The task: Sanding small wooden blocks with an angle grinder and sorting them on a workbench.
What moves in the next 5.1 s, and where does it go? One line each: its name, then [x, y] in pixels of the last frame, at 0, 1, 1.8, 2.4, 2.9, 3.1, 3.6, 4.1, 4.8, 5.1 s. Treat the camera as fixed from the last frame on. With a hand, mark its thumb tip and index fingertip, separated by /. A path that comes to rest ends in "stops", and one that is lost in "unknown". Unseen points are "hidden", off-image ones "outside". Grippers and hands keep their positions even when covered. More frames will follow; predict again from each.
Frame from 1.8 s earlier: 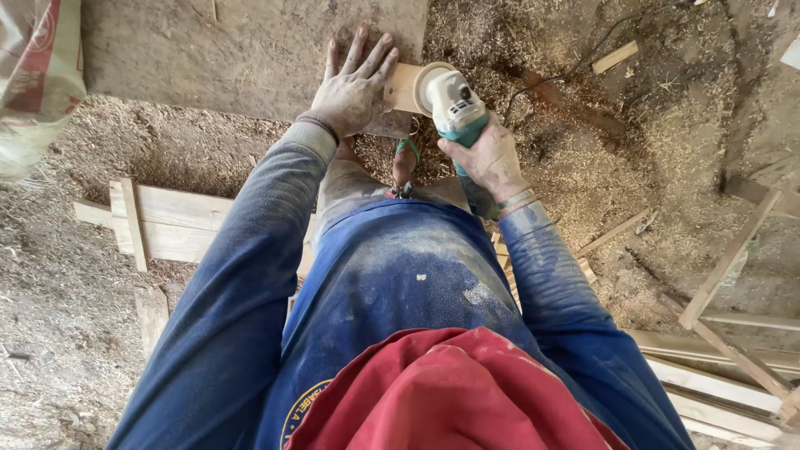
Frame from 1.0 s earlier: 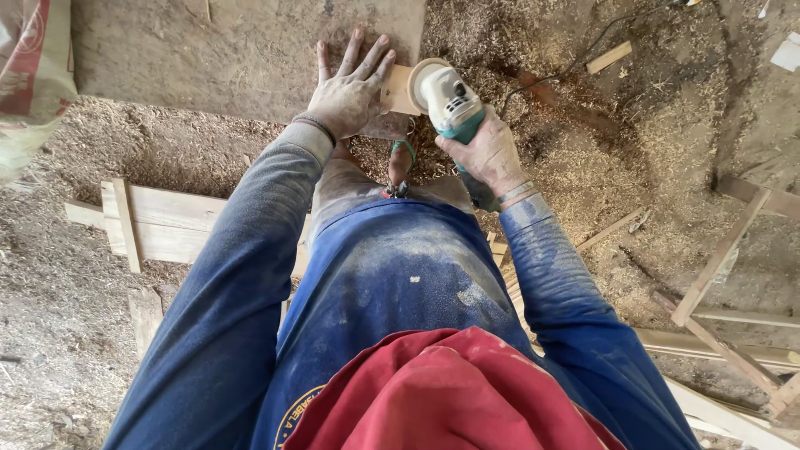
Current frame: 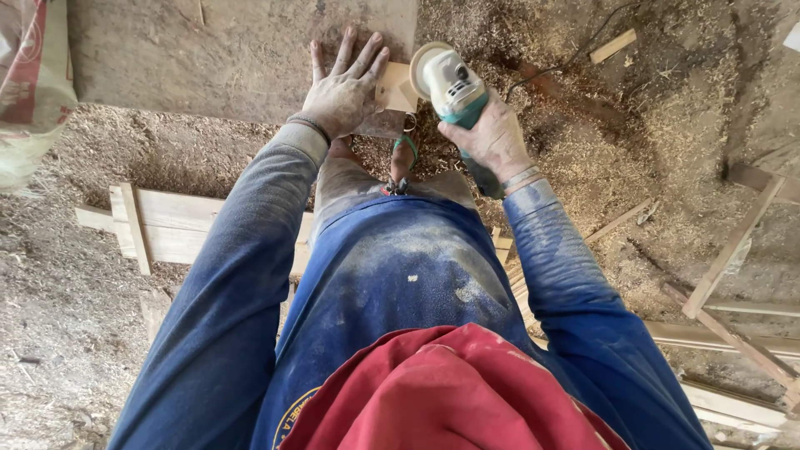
teal and white angle grinder: [460, 105] [458, 133] [503, 148] [451, 123] [447, 114] [456, 110] [450, 107] [450, 116] [452, 123] [446, 118]
left hand: [384, 106]/[385, 50] [380, 109]/[386, 49] [412, 108]/[381, 54] [381, 114]/[380, 45] stops
right hand: [440, 128]/[466, 94] [441, 156]/[467, 120] [481, 162]/[502, 142] [432, 148]/[458, 120] [428, 139]/[460, 109] [435, 133]/[464, 107] [429, 131]/[459, 103] [431, 141]/[459, 110] [434, 147]/[461, 114] [429, 141]/[460, 111]

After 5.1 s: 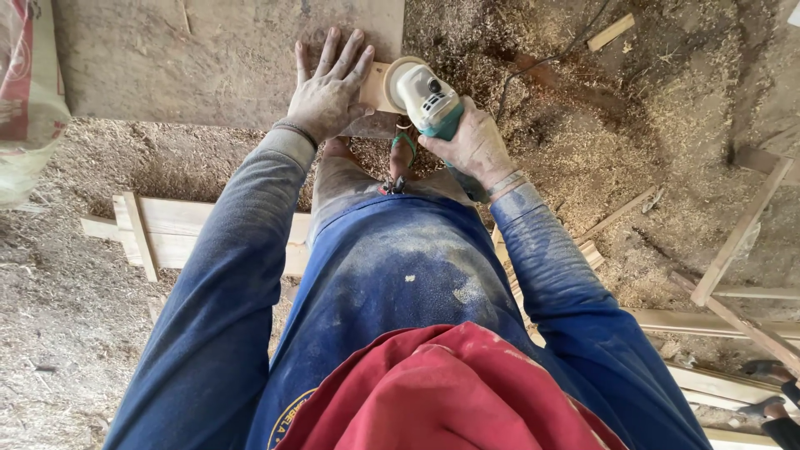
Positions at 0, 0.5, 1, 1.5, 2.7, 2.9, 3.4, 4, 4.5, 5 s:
teal and white angle grinder: [438, 116] [442, 115] [467, 140] [480, 144] [438, 114] [442, 117] [451, 115] [447, 107] [464, 109] [452, 127]
right hand: [422, 141]/[452, 109] [424, 140]/[452, 111] [448, 161]/[472, 135] [456, 164]/[481, 134] [422, 140]/[453, 108] [425, 142]/[454, 109] [431, 139]/[455, 107] [428, 133]/[456, 100] [443, 129]/[470, 100] [434, 149]/[464, 119]

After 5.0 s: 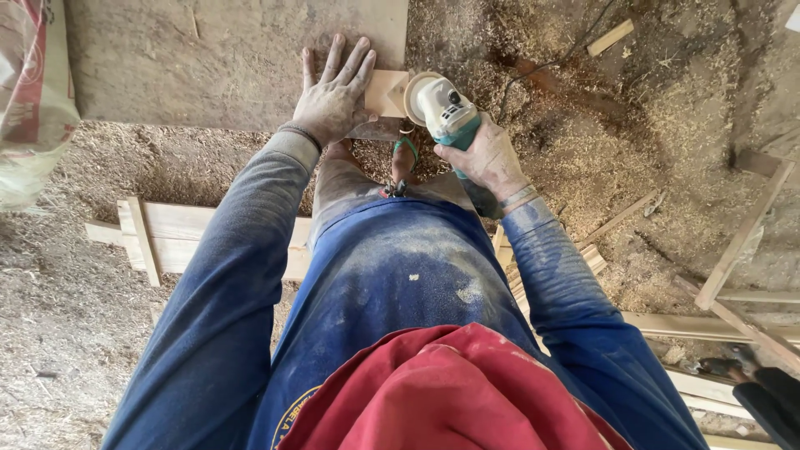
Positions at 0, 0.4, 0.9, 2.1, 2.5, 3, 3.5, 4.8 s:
teal and white angle grinder: [455, 129] [455, 127] [454, 135] [530, 169] [536, 168] [520, 153] [454, 160] [420, 140]
pyramid-topped wooden block: [386, 94] [386, 92] [387, 92] [383, 101] [375, 127] [322, 116] [259, 78] outside
left hand: [376, 124]/[373, 52] [376, 121]/[373, 51] [375, 121]/[372, 51] [394, 104]/[390, 85] [367, 121]/[377, 116] [316, 119]/[327, 89] [256, 59]/[249, 49] outside
right hand: [438, 150]/[467, 120] [436, 151]/[462, 120] [437, 160]/[463, 127] [511, 170]/[531, 157] [521, 169]/[534, 155] [506, 152]/[521, 140] [443, 156]/[475, 136] [405, 131]/[440, 115]

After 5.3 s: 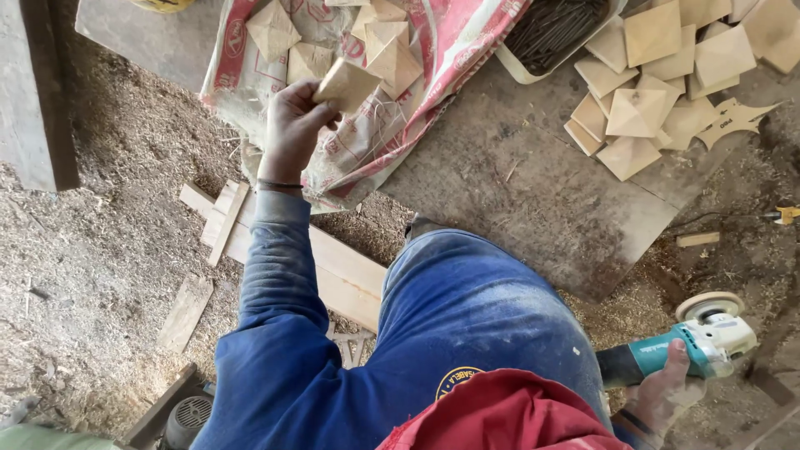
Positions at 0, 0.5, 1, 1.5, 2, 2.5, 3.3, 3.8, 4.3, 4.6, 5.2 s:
teal and white angle grinder: [675, 349] [669, 344] [663, 333] [664, 341] [661, 335] [651, 342] [654, 343] [652, 343] [649, 342] [653, 339] [644, 340]
pyramid-topped wooden block: [346, 86] [349, 91] [310, 89] stops
pyramid-topped wooden block: [395, 67] [395, 67] [395, 67] [400, 70] [295, 59] stops
pyramid-topped wooden block: [386, 39] [386, 39] [386, 39] [386, 39] [386, 39] [409, 76] outside outside stops
pyramid-topped wooden block: [348, 3] [348, 3] [348, 3] [348, 3] [348, 3] [348, 3] [348, 3] outside [368, 5] [345, 1] [378, 9]
left hand: [333, 102]/[337, 91] [335, 102]/[320, 99] [297, 97]/[280, 70] [386, 90]/[376, 84] [369, 59]/[354, 12] [406, 90]/[395, 77] outside outside [356, 32]/[348, 35] [346, 20]/[327, 21] [372, 35]/[344, 22]
right hand: [678, 342]/[689, 334] [674, 337]/[680, 329] [667, 327]/[675, 321] [668, 335]/[675, 329] [665, 330]/[678, 321] [655, 336]/[669, 330] [657, 336]/[679, 328] [656, 337]/[662, 331] [651, 337]/[664, 327] [656, 334]/[671, 325] [646, 336]/[662, 326]

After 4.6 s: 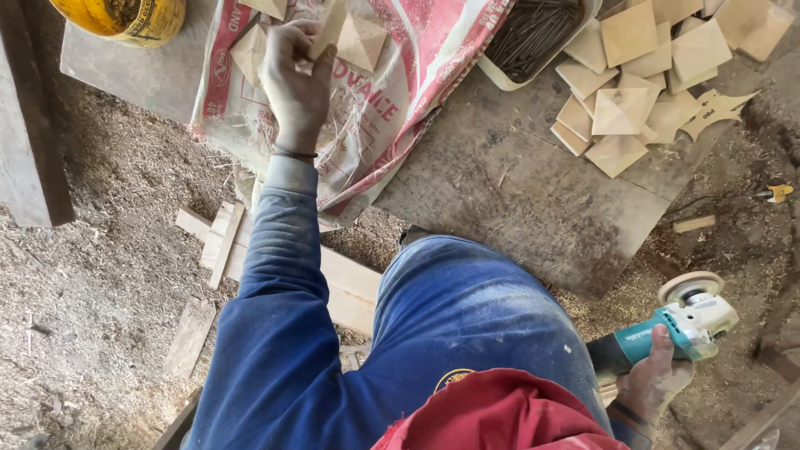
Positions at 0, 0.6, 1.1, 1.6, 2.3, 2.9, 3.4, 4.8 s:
teal and white angle grinder: [659, 333] [650, 334] [647, 330] [645, 333] [669, 313] [685, 275] [697, 323] [562, 207]
pyramid-topped wooden block: [328, 27] [361, 34] hidden hidden hidden outside stops
pyramid-topped wooden block: [361, 42] [361, 42] [359, 42] [381, 58] [370, 113] stops
left hand: [329, 44]/[310, 47] [356, 57]/[327, 48] [359, 58]/[323, 41] [372, 67]/[373, 49] [497, 173]/[497, 138] [570, 302]/[618, 273] [576, 336]/[651, 305] [510, 230]/[517, 190]
right hand: [662, 328]/[675, 317] [652, 330]/[667, 318] [651, 326]/[664, 316] [648, 326]/[661, 317] [672, 310]/[685, 291] [712, 274]/[692, 251] [725, 325]/[702, 301] [523, 383]/[507, 377]

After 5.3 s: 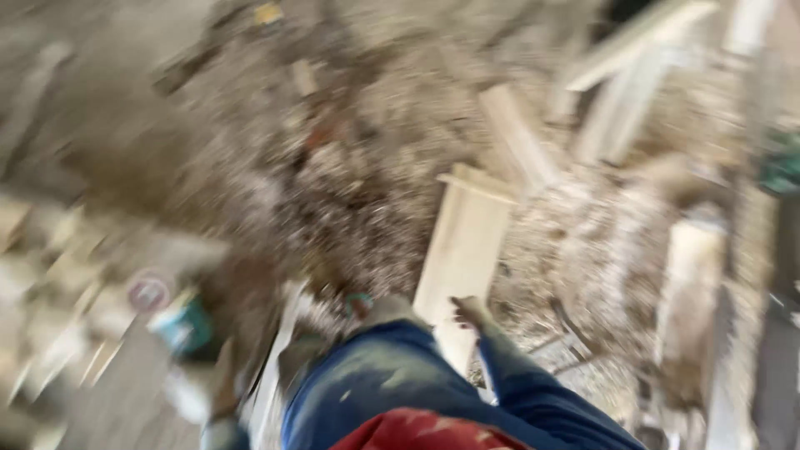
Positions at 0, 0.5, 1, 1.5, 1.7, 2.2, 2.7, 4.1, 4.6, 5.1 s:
teal and white angle grinder: [181, 325] [177, 346] [153, 375] stops
left hand: [234, 340]/[182, 357] [228, 360]/[174, 358] [213, 388]/[149, 401] outside outside outside outside outside outside outside
right hand: [449, 298]/[454, 306] [447, 297]/[450, 308] [410, 311]/[419, 312] [371, 302]/[385, 303] [325, 295]/[333, 292] outside outside [120, 447]/[155, 440] outside outside

